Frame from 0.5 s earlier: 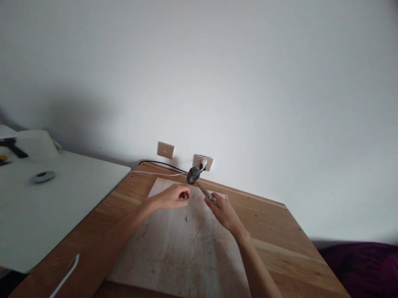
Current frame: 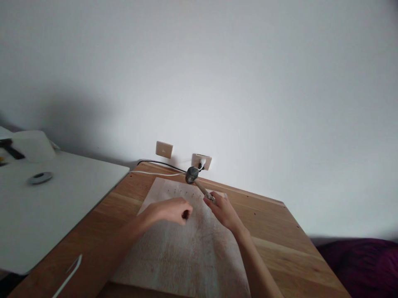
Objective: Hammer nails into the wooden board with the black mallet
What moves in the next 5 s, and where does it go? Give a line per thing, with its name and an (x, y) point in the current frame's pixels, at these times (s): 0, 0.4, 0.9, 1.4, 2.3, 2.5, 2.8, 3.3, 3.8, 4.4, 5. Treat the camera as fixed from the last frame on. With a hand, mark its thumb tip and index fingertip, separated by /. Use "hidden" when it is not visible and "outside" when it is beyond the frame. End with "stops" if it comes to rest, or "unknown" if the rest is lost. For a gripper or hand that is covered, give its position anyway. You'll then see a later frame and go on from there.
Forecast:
black mallet with wooden handle: (201, 188) (203, 184) (213, 181) (195, 188) (188, 192) (186, 192) (185, 195) (186, 193) (188, 192) (186, 196) (186, 192)
small metal nail: (186, 216) (184, 209) (168, 182) (170, 185) stops
left hand: (181, 222)/(185, 222) (177, 215)/(184, 215) (163, 188)/(166, 188) (168, 189)/(170, 190) (169, 190)/(170, 191) (168, 194)/(169, 186) (169, 192)/(172, 185) (165, 192)/(168, 189) (170, 190)/(168, 190) (170, 194)/(173, 183) (169, 191)/(171, 188)
right hand: (205, 197)/(209, 204) (208, 196)/(210, 201) (210, 188)/(213, 196) (195, 197)/(196, 203) (189, 202)/(192, 207) (188, 203)/(190, 207) (188, 206)/(189, 208) (188, 204)/(189, 205) (190, 203)/(191, 205) (188, 206)/(189, 210) (188, 203)/(188, 205)

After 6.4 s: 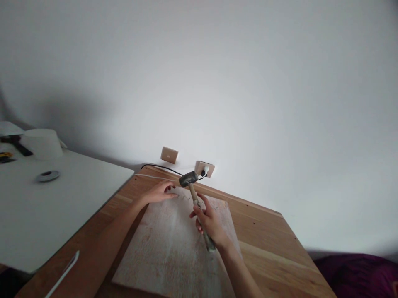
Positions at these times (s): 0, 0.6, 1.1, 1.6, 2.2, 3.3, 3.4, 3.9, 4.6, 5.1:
black mallet with wooden handle: (195, 201) (225, 245) outside stops
pale wooden board: (182, 238) (182, 238) (182, 238) (183, 238) (205, 250) (296, 297) outside outside stops
left hand: (176, 195)/(176, 189) (174, 191)/(174, 189) (166, 182)/(167, 182) (160, 181)/(161, 181) (174, 188)/(172, 188) (176, 190)/(173, 188) (176, 190)/(173, 188) (172, 189)/(172, 187) (177, 184)/(177, 184) (174, 181)/(177, 181)
right hand: (194, 206)/(196, 196) (211, 243)/(206, 247) (207, 264)/(205, 248) (217, 273)/(220, 250) (249, 282)/(251, 257) outside outside (173, 213)/(175, 203) (207, 201)/(203, 199) (206, 200)/(204, 199)

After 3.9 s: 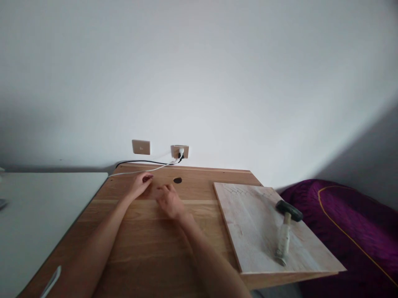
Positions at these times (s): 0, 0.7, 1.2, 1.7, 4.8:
left hand: (152, 179)/(153, 177) (156, 173)/(156, 173) (153, 171)/(155, 171) (160, 175)/(167, 174) (170, 172)/(172, 173)
right hand: (157, 199)/(157, 190) (188, 179)/(183, 179) (187, 179)/(184, 179) (189, 178)/(187, 179) (189, 177)/(187, 177)

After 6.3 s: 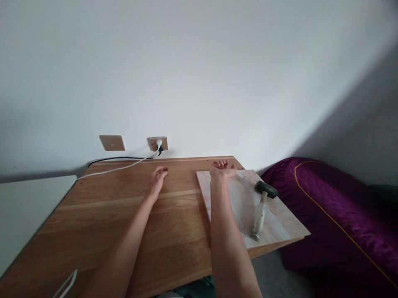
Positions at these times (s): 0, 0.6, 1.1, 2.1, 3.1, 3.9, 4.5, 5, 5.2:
pale wooden board: (246, 204) (246, 204) (246, 204) (246, 204) (247, 206) (246, 207) (228, 206) (201, 206) (190, 207)
left hand: (169, 169)/(167, 168) (204, 257)/(210, 231) (208, 261)/(218, 237) unknown

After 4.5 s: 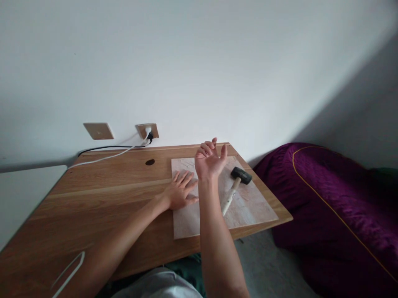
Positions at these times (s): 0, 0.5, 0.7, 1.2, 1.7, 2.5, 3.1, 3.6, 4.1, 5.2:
pale wooden board: (217, 193) (190, 193) (179, 194) (159, 197) stops
left hand: (197, 200)/(198, 182) (170, 200)/(173, 182) (158, 201)/(163, 183) (137, 207)/(143, 186) (126, 211)/(133, 188) (105, 158)/(115, 160) (121, 163)/(124, 165) (128, 169)/(130, 166) (146, 168)/(148, 164) (142, 163)/(145, 161)
right hand: (225, 142)/(217, 141) (184, 143)/(170, 139) (171, 148)/(160, 143) (150, 155)/(146, 156) (131, 179)/(132, 173) (135, 192)/(133, 187) (135, 191)/(134, 185) (146, 172)/(148, 162) (155, 165)/(157, 161) (160, 159)/(160, 158)

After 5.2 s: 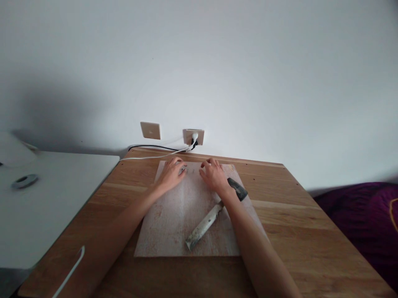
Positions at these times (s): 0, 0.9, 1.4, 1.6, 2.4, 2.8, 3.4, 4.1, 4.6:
left hand: (184, 169)/(187, 166) (171, 169)/(175, 167) stops
right hand: (202, 168)/(202, 167) (223, 171)/(225, 173) (223, 170)/(226, 173) (223, 171)/(226, 173) (225, 171)/(226, 173) (226, 172)/(224, 173) (220, 169)/(218, 170) (207, 177)/(205, 177) (207, 176)/(205, 177)

